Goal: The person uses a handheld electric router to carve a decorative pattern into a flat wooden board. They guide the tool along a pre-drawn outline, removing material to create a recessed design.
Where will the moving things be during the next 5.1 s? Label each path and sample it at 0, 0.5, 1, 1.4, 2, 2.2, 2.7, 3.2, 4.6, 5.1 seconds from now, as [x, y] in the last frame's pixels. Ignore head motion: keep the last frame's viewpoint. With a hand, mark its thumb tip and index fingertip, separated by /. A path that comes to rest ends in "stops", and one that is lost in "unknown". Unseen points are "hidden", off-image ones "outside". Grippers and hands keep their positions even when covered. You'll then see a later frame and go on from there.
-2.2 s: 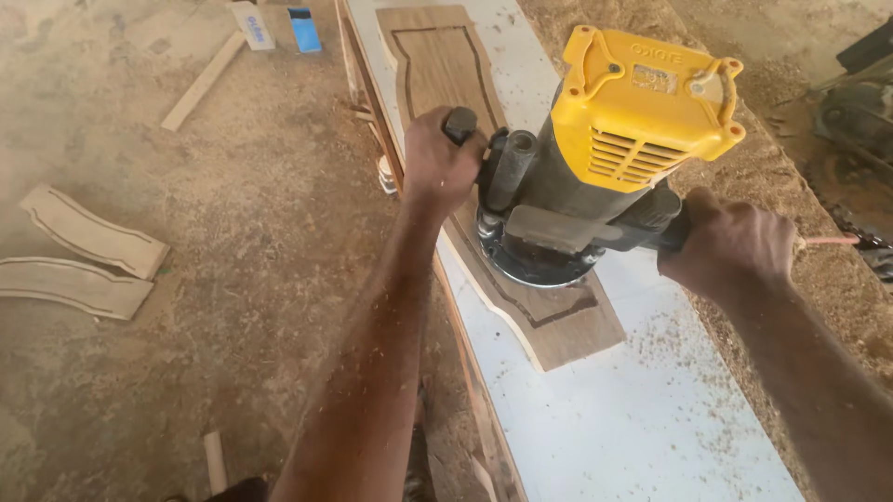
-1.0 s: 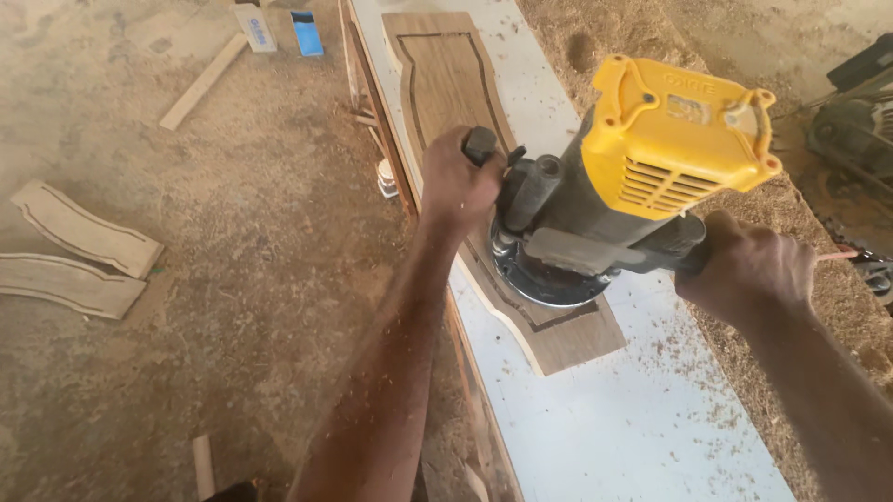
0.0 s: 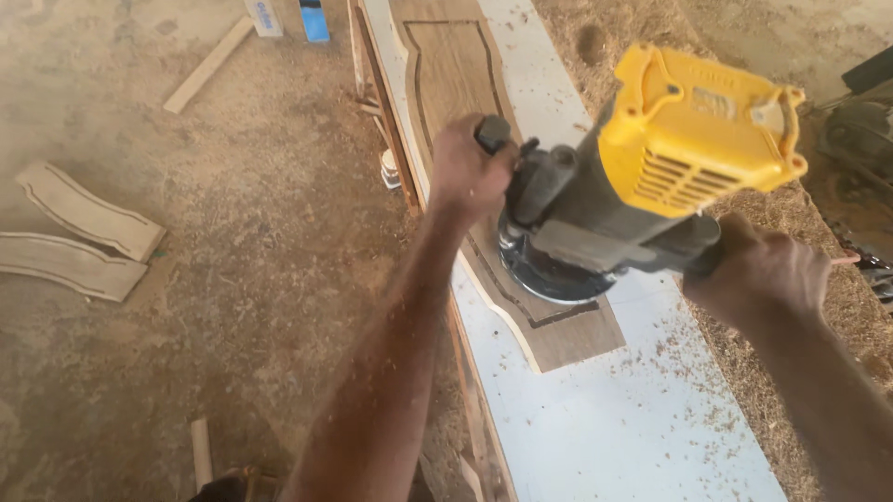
yellow and black electric router: [636, 185] [631, 195] [665, 253] [651, 236] [611, 194] [604, 192] [651, 253] [627, 225] [605, 189] [615, 234]
left hand: [505, 147]/[498, 153] [500, 158]/[493, 159] [536, 210]/[527, 208] [527, 200]/[518, 205] [500, 165]/[493, 171] [497, 168]/[492, 176] [535, 211]/[523, 212] [515, 192]/[511, 189] [493, 165]/[485, 165] [495, 194]/[486, 195]
right hand: [706, 253]/[724, 259] [702, 261]/[726, 265] [742, 297]/[761, 314] [732, 301]/[753, 311] [692, 268]/[716, 269] [702, 268]/[718, 272] [736, 308]/[758, 320] [716, 288]/[737, 303] [682, 262]/[711, 276] [700, 290]/[723, 302]

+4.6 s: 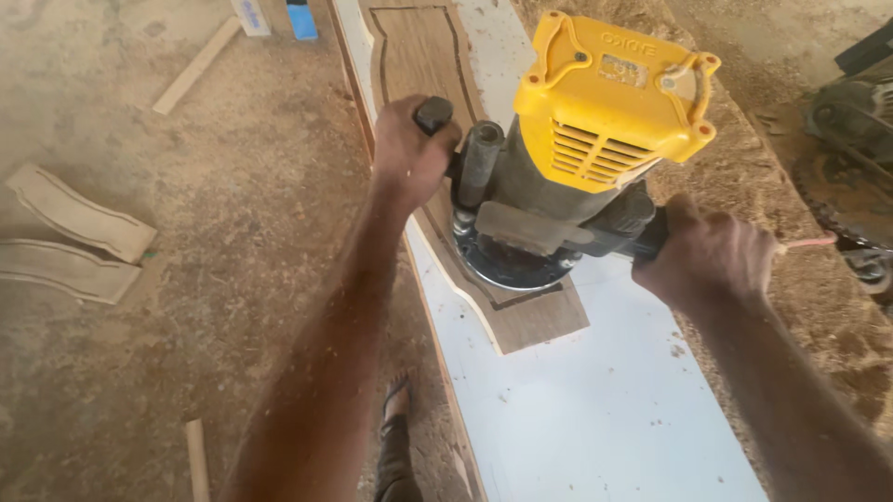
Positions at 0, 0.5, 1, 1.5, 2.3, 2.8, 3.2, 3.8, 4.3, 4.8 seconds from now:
yellow and black electric router: [565, 156] [575, 201] [560, 165] [624, 228] [652, 226] [592, 143] [588, 159] [555, 132] [602, 202] [633, 233]
left hand: [449, 133]/[442, 134] [451, 162]/[444, 164] [442, 136]/[437, 139] [477, 183]/[470, 181] [500, 182]/[496, 180] [459, 116]/[455, 122] [456, 129]/[456, 128] [438, 104]/[433, 103] [473, 162]/[462, 152] [490, 177]/[478, 169]
right hand: [648, 232]/[676, 244] [664, 259]/[687, 270] [653, 234]/[670, 233] [707, 273]/[708, 257] [736, 300]/[746, 282] [667, 222]/[686, 235] [678, 222]/[690, 246] [636, 221]/[657, 212] [697, 250]/[703, 254] [701, 290]/[728, 281]

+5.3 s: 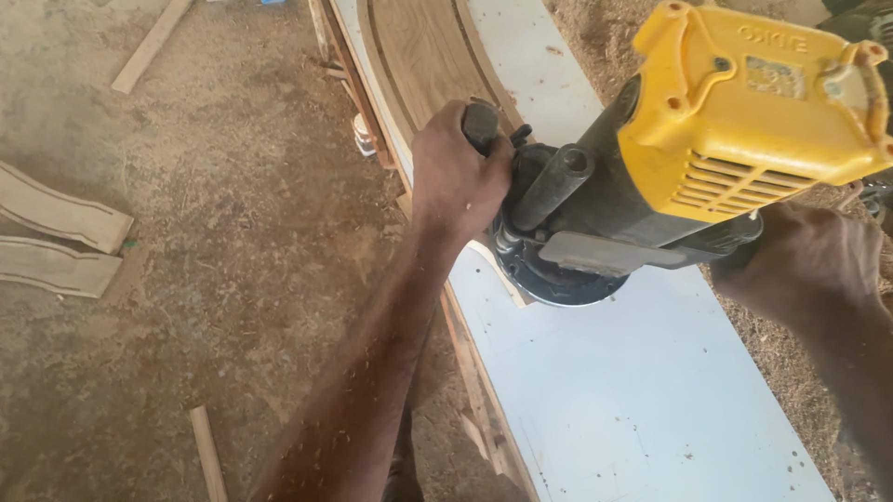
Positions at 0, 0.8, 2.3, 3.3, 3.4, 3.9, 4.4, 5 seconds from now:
yellow and black electric router: [667, 174] [649, 179] [644, 173] [667, 164] [666, 167] [643, 156] [613, 143] [627, 136]
left hand: [497, 134]/[486, 124] [472, 152]/[462, 154] [455, 158]/[451, 160] [490, 157]/[476, 149] [489, 159]/[478, 152] [480, 145]/[475, 147] [468, 129]/[464, 137] [475, 126]/[467, 137]
right hand: [729, 239]/[753, 219] [699, 219]/[710, 191] [712, 221]/[726, 219] [707, 216]/[706, 164] [705, 215]/[705, 165] [703, 226]/[704, 198] [697, 237]/[721, 248] [708, 233]/[731, 235]

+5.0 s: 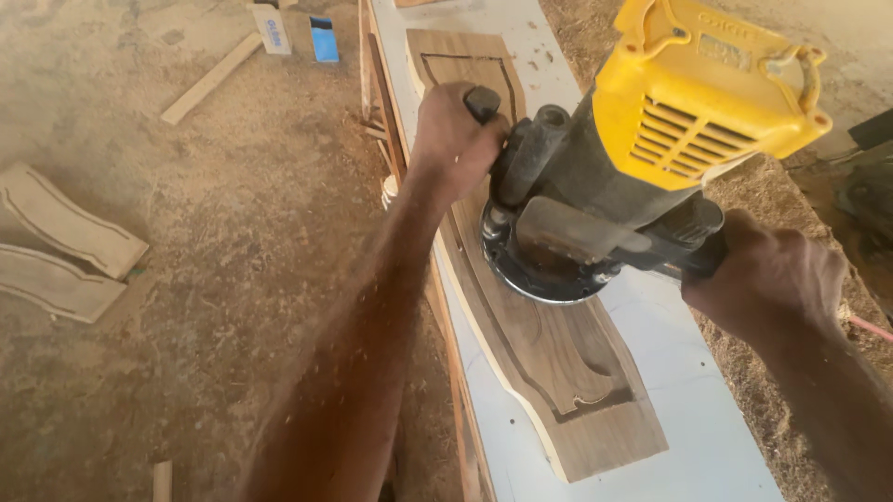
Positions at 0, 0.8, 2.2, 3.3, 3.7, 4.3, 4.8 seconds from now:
yellow and black electric router: [635, 151] [654, 156] [646, 168] [658, 184] [643, 161] [641, 166] [658, 157]
left hand: [497, 125]/[488, 133] [506, 128]/[496, 136] [517, 125]/[510, 125] [513, 134]/[503, 134] [509, 117]/[497, 116] [503, 119]/[493, 121] [514, 114]/[504, 113]
right hand: [705, 255]/[727, 259] [718, 259]/[739, 242] [699, 273]/[745, 301] [722, 271]/[742, 237] [698, 259]/[728, 250] [697, 252]/[734, 267] [708, 252]/[743, 248]

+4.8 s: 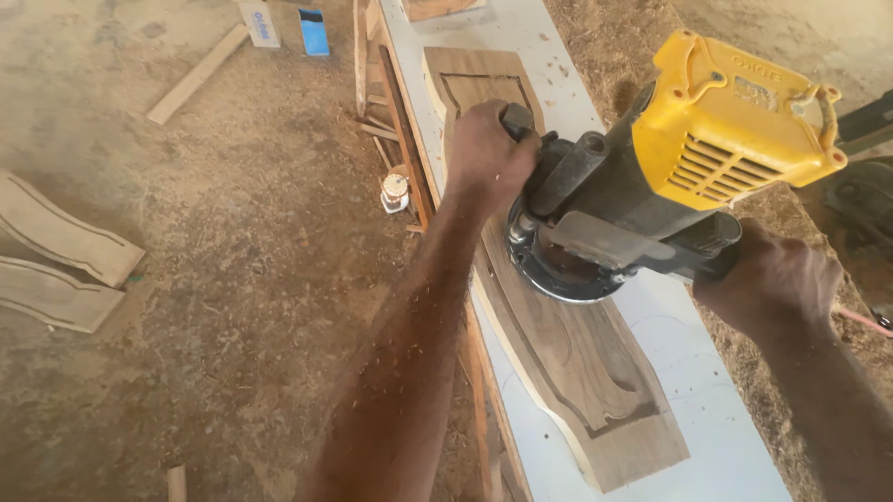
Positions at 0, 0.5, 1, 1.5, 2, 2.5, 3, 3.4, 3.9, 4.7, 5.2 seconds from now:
yellow and black electric router: [661, 174] [659, 179] [672, 171] [661, 175] [678, 179] [684, 172] [695, 168] [698, 170] [699, 171] [700, 173] [690, 176]
left hand: [528, 135]/[517, 133] [533, 144]/[526, 144] [535, 135]/[527, 134] [537, 138]/[527, 138] [534, 143]/[523, 140] [539, 136]/[531, 137] [556, 130]/[545, 124] [558, 131]/[550, 130] [563, 128]/[557, 126] [567, 122]/[564, 119] [562, 121]/[558, 124]
right hand: [703, 258]/[735, 255] [710, 269]/[744, 288] [714, 258]/[749, 270] [711, 267]/[745, 298] [714, 269]/[743, 244] [721, 265]/[756, 263] [731, 278]/[762, 274] [728, 289]/[768, 290] [731, 302]/[765, 298] [730, 309]/[766, 303] [724, 318]/[768, 312]

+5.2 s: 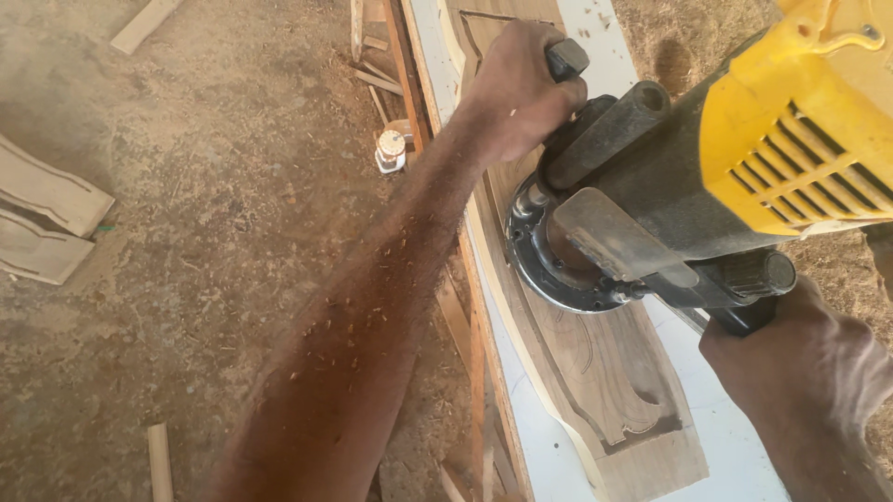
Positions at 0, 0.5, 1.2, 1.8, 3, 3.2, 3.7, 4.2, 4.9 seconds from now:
yellow and black electric router: [709, 162] [700, 165] [684, 161] [682, 173] [719, 152] [722, 154] [721, 158] [718, 163] [677, 177]
left hand: [571, 89]/[565, 91] [564, 92]/[562, 88] [546, 95]/[533, 96] [538, 110]/[528, 110] [559, 99]/[545, 97] [564, 99]/[553, 94] [568, 99]/[558, 93] [570, 96]/[566, 93] [533, 112]/[518, 117]
right hand: [724, 319]/[772, 317] [712, 321]/[766, 333] [707, 303]/[757, 309] [710, 294]/[739, 273] [741, 266]/[765, 245] [741, 281]/[767, 255] [735, 296]/[765, 273] [732, 306]/[760, 282] [718, 282]/[745, 285]

